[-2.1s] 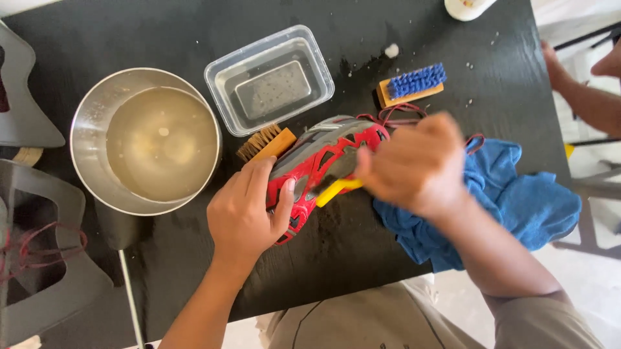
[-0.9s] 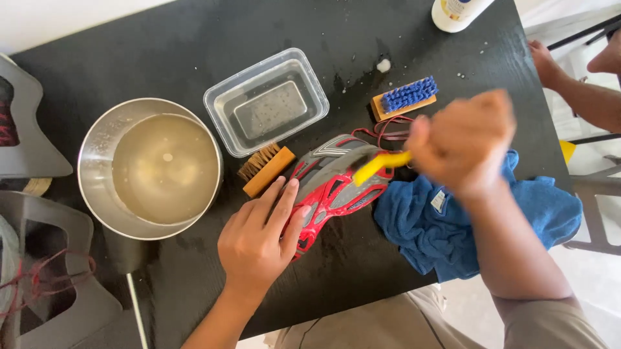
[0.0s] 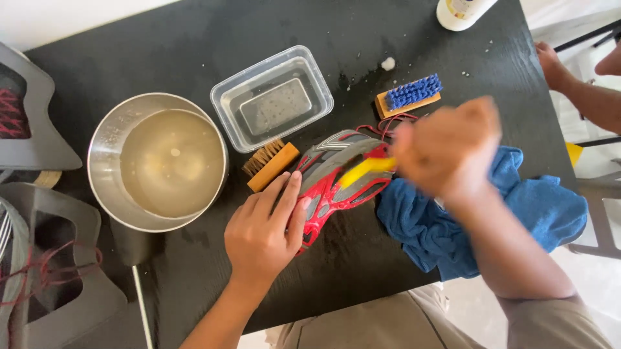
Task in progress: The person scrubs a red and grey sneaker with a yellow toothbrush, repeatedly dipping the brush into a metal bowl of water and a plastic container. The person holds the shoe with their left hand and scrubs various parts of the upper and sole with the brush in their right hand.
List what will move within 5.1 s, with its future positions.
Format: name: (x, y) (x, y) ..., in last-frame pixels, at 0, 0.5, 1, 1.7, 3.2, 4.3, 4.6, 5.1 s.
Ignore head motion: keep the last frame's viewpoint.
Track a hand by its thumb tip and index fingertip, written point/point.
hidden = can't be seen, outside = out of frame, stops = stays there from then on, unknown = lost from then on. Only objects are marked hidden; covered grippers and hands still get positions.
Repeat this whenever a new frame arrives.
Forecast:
yellow toothbrush: (403, 160) (378, 177) (431, 136) (422, 156) (428, 133) (437, 130) (427, 136) (448, 122)
left hand: (301, 197)/(297, 177) (292, 197)/(293, 174) (287, 194)/(285, 169) (290, 194)/(285, 168) (299, 195)/(290, 174) (305, 198)/(297, 178) (303, 197)/(296, 178) (296, 192)/(288, 171)
right hand: (406, 122)/(426, 161) (368, 149)/(399, 178) (439, 94)/(467, 142) (410, 122)/(444, 153) (430, 99)/(456, 139) (446, 90)/(473, 135) (429, 100)/(457, 140) (450, 83)/(479, 130)

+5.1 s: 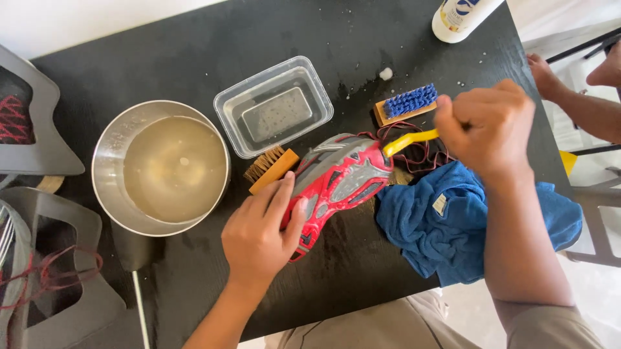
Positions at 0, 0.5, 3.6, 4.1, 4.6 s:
red and grey sneaker: (328, 187) (326, 185) (311, 203) (312, 201) (319, 203)
yellow toothbrush: (445, 132) (430, 144) (434, 153) (414, 167) (440, 139)
left hand: (298, 197)/(291, 177) (292, 197)/(312, 178) (333, 215)/(310, 185) (336, 217)/(314, 186) (338, 216)/(319, 188)
right hand: (447, 95)/(476, 140) (410, 111)/(438, 145) (413, 150)/(428, 167) (392, 162)/(405, 186) (406, 124)/(422, 162)

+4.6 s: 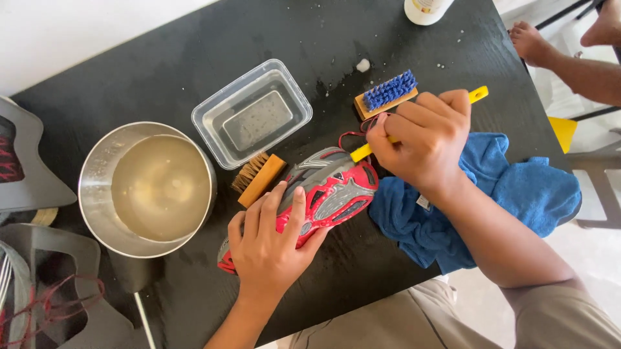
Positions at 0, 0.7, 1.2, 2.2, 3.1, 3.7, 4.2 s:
red and grey sneaker: (305, 205) (304, 205) (301, 205) (297, 203) (289, 205) (291, 215) (274, 221)
yellow toothbrush: (417, 126) (419, 130) (399, 150) (409, 142) (379, 172) (371, 139) (350, 157)
left hand: (327, 215)/(301, 190) (327, 217)/(302, 194) (328, 216)/(301, 192) (323, 215)/(293, 190) (316, 217)/(287, 183) (271, 214)/(255, 199) (270, 216)/(248, 195)
right hand: (382, 115)/(402, 151) (385, 124)/(408, 159) (375, 141)/(398, 173) (375, 154)/(406, 173) (344, 182)/(376, 193) (374, 129)/(353, 112) (342, 160)/(338, 141)

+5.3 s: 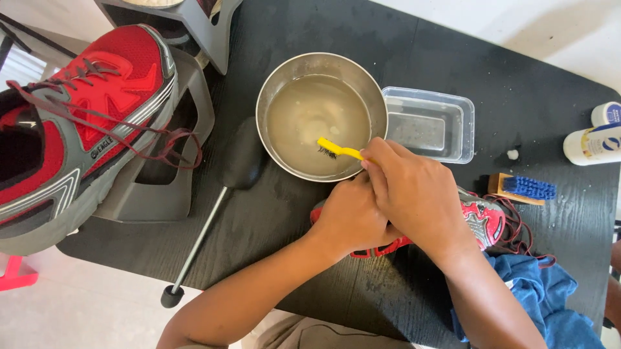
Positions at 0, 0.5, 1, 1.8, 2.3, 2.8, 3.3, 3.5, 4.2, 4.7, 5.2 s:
red and grey sneaker: (409, 223) (409, 224) (410, 223) (409, 223) (409, 222) (407, 224) (430, 224) (434, 221) (435, 218) (435, 217) (449, 218)
yellow toothbrush: (373, 160) (373, 161) (375, 161) (374, 162) (375, 159) (376, 156) (476, 152) (483, 160) (488, 162) (493, 162) (512, 151)
left hand: (413, 217)/(392, 190) (414, 216)/(391, 192) (409, 212)/(390, 198) (410, 214)/(391, 191) (407, 211)/(391, 196) (410, 213)/(395, 190) (422, 218)/(413, 181) (422, 216)/(412, 180) (421, 215)/(412, 180) (420, 214)/(411, 179) (425, 230)/(413, 196)
right hand: (370, 162)/(374, 166) (370, 162)/(373, 165) (368, 161)/(374, 167) (369, 161)/(372, 165) (368, 160)/(372, 160) (372, 157)/(372, 157) (477, 154)/(476, 145) (483, 160)/(481, 152) (478, 162)/(478, 149) (482, 160)/(483, 151) (513, 153)/(500, 140)

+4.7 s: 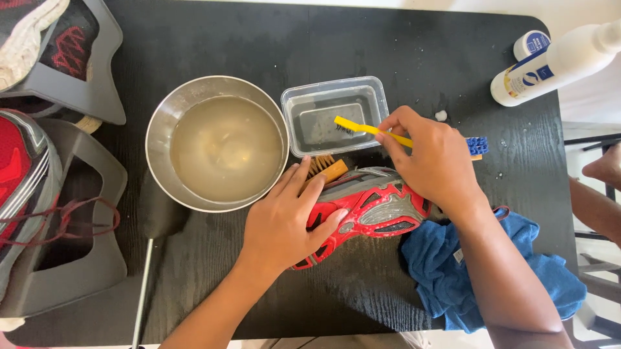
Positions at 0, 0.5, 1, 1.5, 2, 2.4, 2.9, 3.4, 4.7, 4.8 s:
red and grey sneaker: (355, 210) (361, 211) (357, 217) (375, 213) (369, 206) stops
yellow toothbrush: (396, 139) (402, 126) (419, 118) (481, 147) (456, 199) (469, 183) (422, 207) (459, 199) (469, 183) (458, 189)
left hand: (339, 212)/(323, 178) (341, 229)/(320, 198) (325, 281)/(324, 211) (337, 262)/(332, 192) (336, 254)/(333, 192) (332, 254)/(332, 190) (332, 255)/(332, 190) (335, 254)/(331, 190) (338, 269)/(331, 191) (336, 270)/(331, 191)
right hand: (386, 139)/(384, 130) (403, 127)/(388, 118) (426, 118)/(408, 115) (478, 114)/(498, 167) (448, 169)/(454, 213) (463, 152)/(465, 200) (415, 174)/(429, 213) (449, 172)/(461, 216) (477, 161)/(475, 202) (466, 161)/(469, 206)

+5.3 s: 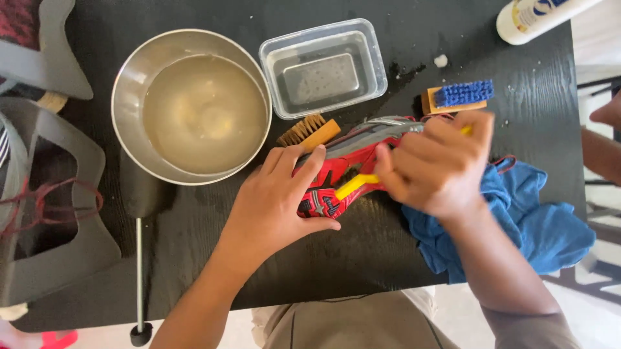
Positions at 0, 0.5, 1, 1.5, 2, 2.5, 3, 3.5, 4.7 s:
red and grey sneaker: (359, 165) (371, 163) (368, 162) (368, 165) (367, 163) (365, 166) (362, 169) (361, 170) (373, 172)
yellow toothbrush: (403, 164) (492, 121) (420, 152) (415, 164) (420, 171) (384, 193) (395, 187) (360, 212) (391, 197)
left hand: (336, 228)/(321, 152) (338, 223)/(324, 152) (340, 224)/(324, 153) (331, 239)/(323, 157) (337, 225)/(322, 155) (324, 177)/(321, 156) (321, 171)/(320, 155) (312, 169)/(316, 160) (316, 185)/(341, 152)
right hand: (396, 130)/(423, 171) (491, 87)/(505, 140) (426, 118)/(441, 164) (394, 141)/(417, 176) (411, 152)/(430, 186) (364, 176)/(393, 203) (378, 165)/(404, 195) (345, 188)/(370, 215) (366, 184)/(403, 212)

